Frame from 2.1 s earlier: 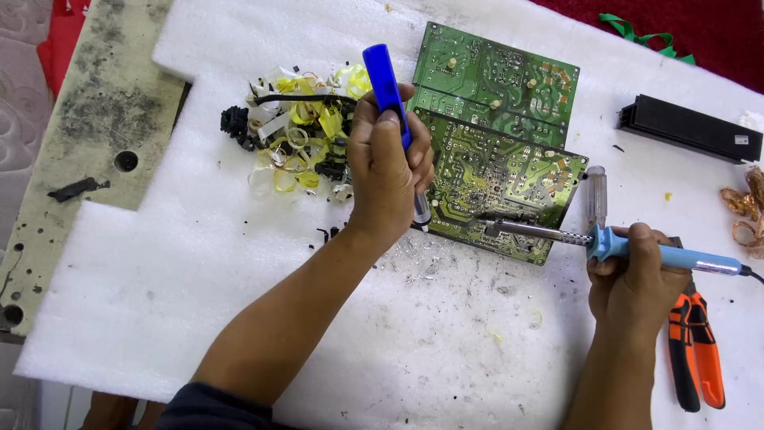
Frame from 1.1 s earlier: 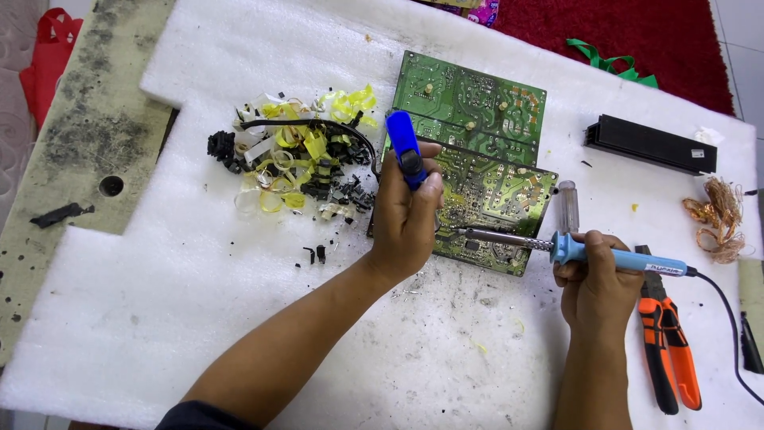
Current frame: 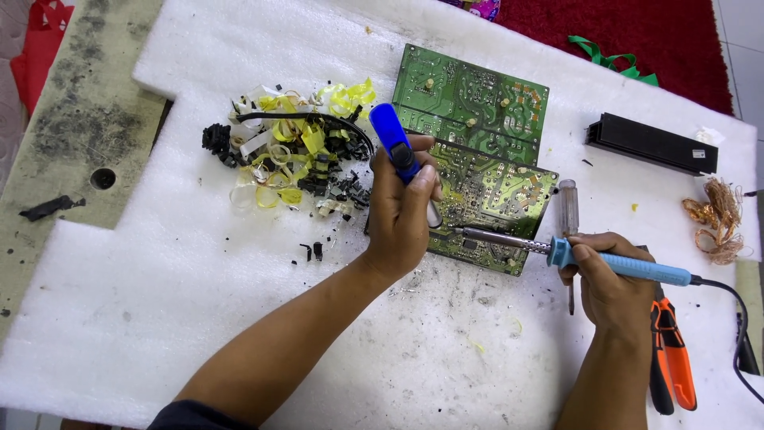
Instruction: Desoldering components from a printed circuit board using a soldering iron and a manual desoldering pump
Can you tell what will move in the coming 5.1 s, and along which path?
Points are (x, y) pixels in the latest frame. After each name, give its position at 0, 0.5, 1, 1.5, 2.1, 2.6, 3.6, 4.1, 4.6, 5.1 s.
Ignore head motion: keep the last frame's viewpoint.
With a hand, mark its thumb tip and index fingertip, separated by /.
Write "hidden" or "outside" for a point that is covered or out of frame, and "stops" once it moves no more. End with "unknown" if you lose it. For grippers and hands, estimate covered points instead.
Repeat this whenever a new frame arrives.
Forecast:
blue and silver desoldering pump: (408, 171) (409, 173) (413, 177) (452, 209) (389, 159) (394, 159) (425, 184) stops
light blue soldering iron: (565, 253) (562, 253) (563, 253) (611, 248) (571, 253) (570, 257) (559, 277) (556, 279) (542, 291) (506, 315)
left hand: (426, 171)/(430, 152) (425, 174)/(426, 147) (429, 179)/(432, 151) (473, 219)/(473, 185) (388, 138)/(403, 140) (402, 152)/(411, 133) (440, 189)/(443, 151) (444, 191)/(444, 152) stops
right hand: (578, 249)/(573, 242) (575, 249)/(570, 241) (577, 245)/(571, 246) (638, 237)/(619, 244) (593, 239)/(581, 246) (591, 243)/(582, 254) (581, 270)/(579, 271) (579, 275)/(575, 275) (560, 285)/(565, 300) (496, 324)/(508, 325)

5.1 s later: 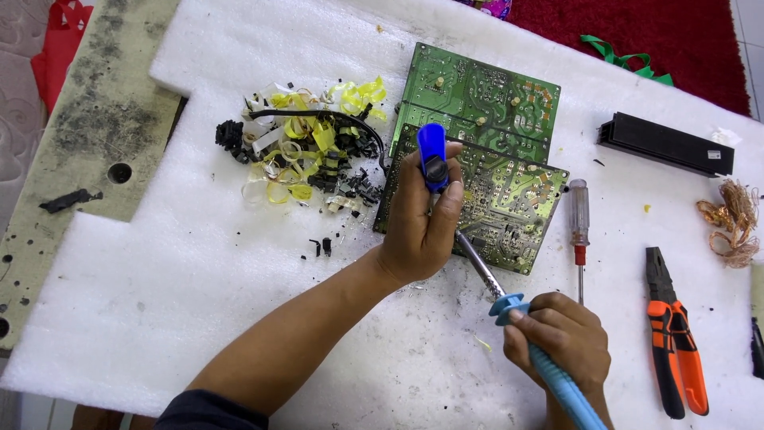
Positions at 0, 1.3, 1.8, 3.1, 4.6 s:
blue and silver desoldering pump: (437, 183) (457, 195) (401, 164) (429, 204) (423, 163)
light blue soldering iron: (513, 313) (647, 281) (602, 251) (559, 261) (610, 266)
left hand: (454, 189)/(453, 151) (476, 209)/(482, 175) (394, 142)/(422, 166) (391, 167)/(416, 162) (441, 166)/(439, 129)
right hand: (503, 322)/(515, 323) (704, 283)/(670, 286) (645, 250)/(620, 246) (500, 283)/(546, 288) (683, 281)/(624, 259)

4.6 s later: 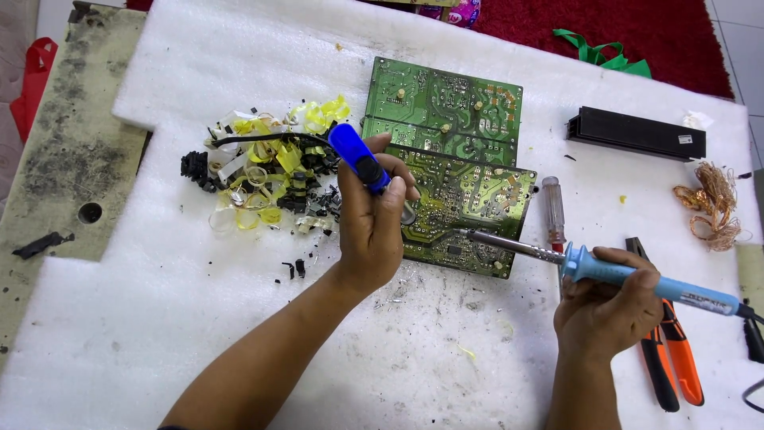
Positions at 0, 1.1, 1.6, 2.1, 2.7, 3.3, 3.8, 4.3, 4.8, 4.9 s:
blue and silver desoldering pump: (377, 180) (399, 200) (399, 197) (398, 195) (392, 189) (383, 181) (369, 171) stops
light blue soldering iron: (583, 264) (573, 241) (548, 248) (546, 249) (548, 249) (547, 249) (546, 251) (545, 248) (547, 235) (546, 231)
left hand: (395, 182)/(390, 145) (413, 206)/(419, 165) (413, 204)/(417, 161) (413, 202)/(414, 158) (408, 196)/(411, 154) (396, 187)/(400, 151) (381, 176)/(386, 141) stops
right hand: (652, 276)/(597, 256) (608, 232)/(584, 238) (573, 239)/(564, 243) (571, 240)/(562, 240) (574, 239)/(565, 239) (572, 241)/(565, 243) (563, 247)/(558, 243) (557, 249)/(557, 240) (558, 240)/(552, 225) (558, 236)/(554, 220)

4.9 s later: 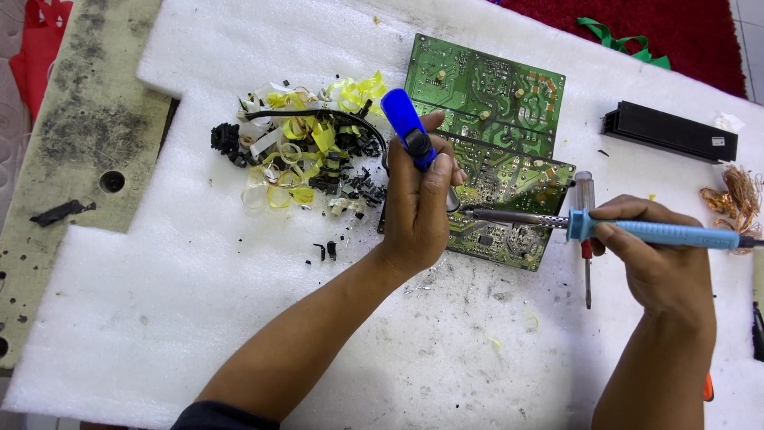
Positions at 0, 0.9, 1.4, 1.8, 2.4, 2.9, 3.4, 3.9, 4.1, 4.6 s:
blue and silver desoldering pump: (424, 155) (446, 172) (418, 162) (400, 152) (405, 145) (413, 152) (416, 146) (416, 149) (418, 150) (425, 159)
light blue soldering iron: (585, 226) (601, 215) (621, 208) (597, 210) (588, 215) (587, 217) (584, 223) stops
left hand: (439, 161)/(444, 128) (463, 180)/(469, 143) (361, 156)/(434, 195) (397, 132)/(411, 111) (419, 151)/(421, 121) (432, 161)/(430, 126) (436, 152)/(433, 118) (435, 154)/(433, 120) (437, 156)/(434, 123) (444, 167)/(442, 130)
right hand: (597, 231)/(594, 215) (622, 206)/(613, 203) (655, 193)/(637, 200) (629, 192)/(612, 199) (614, 198)/(603, 204) (614, 203)/(603, 207) (603, 219)/(603, 211) (596, 229)/(593, 211) (597, 231)/(594, 215) (595, 232)/(592, 219)

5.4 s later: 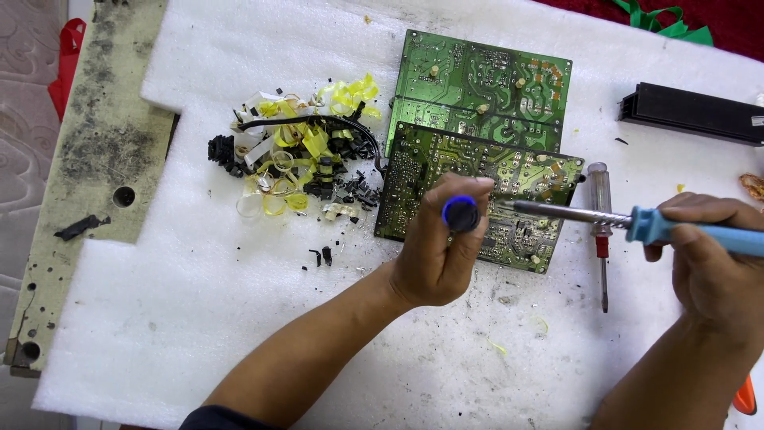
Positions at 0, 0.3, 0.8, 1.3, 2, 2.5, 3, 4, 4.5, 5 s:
blue and silver desoldering pump: (462, 215) (405, 170) (370, 155) (369, 149) (368, 151) (404, 167) (431, 179) (414, 173) (409, 170) (415, 175)
light blue soldering iron: (648, 226) (647, 221) (616, 223) (614, 219) (619, 217) (615, 219) (610, 220) (605, 227) (603, 231) (596, 239)
left hand: (483, 218)/(486, 192) (421, 176)/(440, 165) (357, 128)/(379, 116) (359, 128)/(372, 110) (345, 125)/(354, 107) (424, 173)/(425, 136) (448, 186)/(453, 144) (433, 180)/(432, 135) (425, 178)/(426, 135) (429, 184)/(432, 144)
right hand: (675, 228)/(665, 218) (685, 211)/(669, 212) (643, 212)/(629, 208) (643, 208)/(630, 206) (650, 205)/(635, 205) (641, 208)/(628, 204) (635, 211)/(624, 204) (617, 229)/(614, 215) (610, 244)/(611, 227) (605, 257)/(605, 239)

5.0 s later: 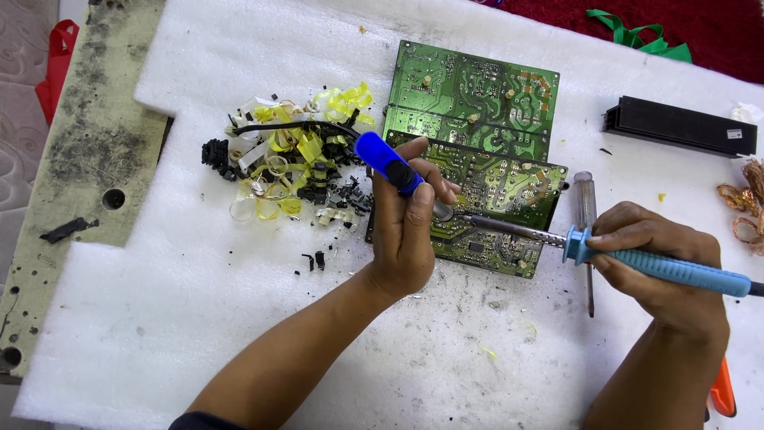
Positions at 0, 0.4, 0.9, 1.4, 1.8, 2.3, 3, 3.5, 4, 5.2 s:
blue and silver desoldering pump: (408, 180) (410, 182) (415, 188) (416, 189) (429, 199) (406, 184) (376, 167) (367, 162) (394, 170) (415, 182)
light blue soldering iron: (583, 245) (581, 246) (581, 248) (580, 248) (589, 237) (645, 221) (606, 219) (616, 221) (597, 220) (606, 225)
left hand: (422, 189)/(425, 150) (425, 192)/(429, 151) (430, 198)/(432, 157) (431, 200)/(433, 158) (447, 211)/(448, 166) (415, 188)/(442, 189) (373, 153)/(385, 139) (342, 141)/(372, 130) (411, 177)/(415, 146) (430, 193)/(439, 158)
right hand: (591, 262)/(591, 244) (589, 264)/(588, 248) (590, 269)/(589, 251) (588, 271)/(587, 253) (603, 239)/(600, 224) (695, 196)/(667, 209) (638, 201)/(622, 206) (658, 197)/(628, 206) (623, 203)/(615, 207) (634, 208)/(624, 214)

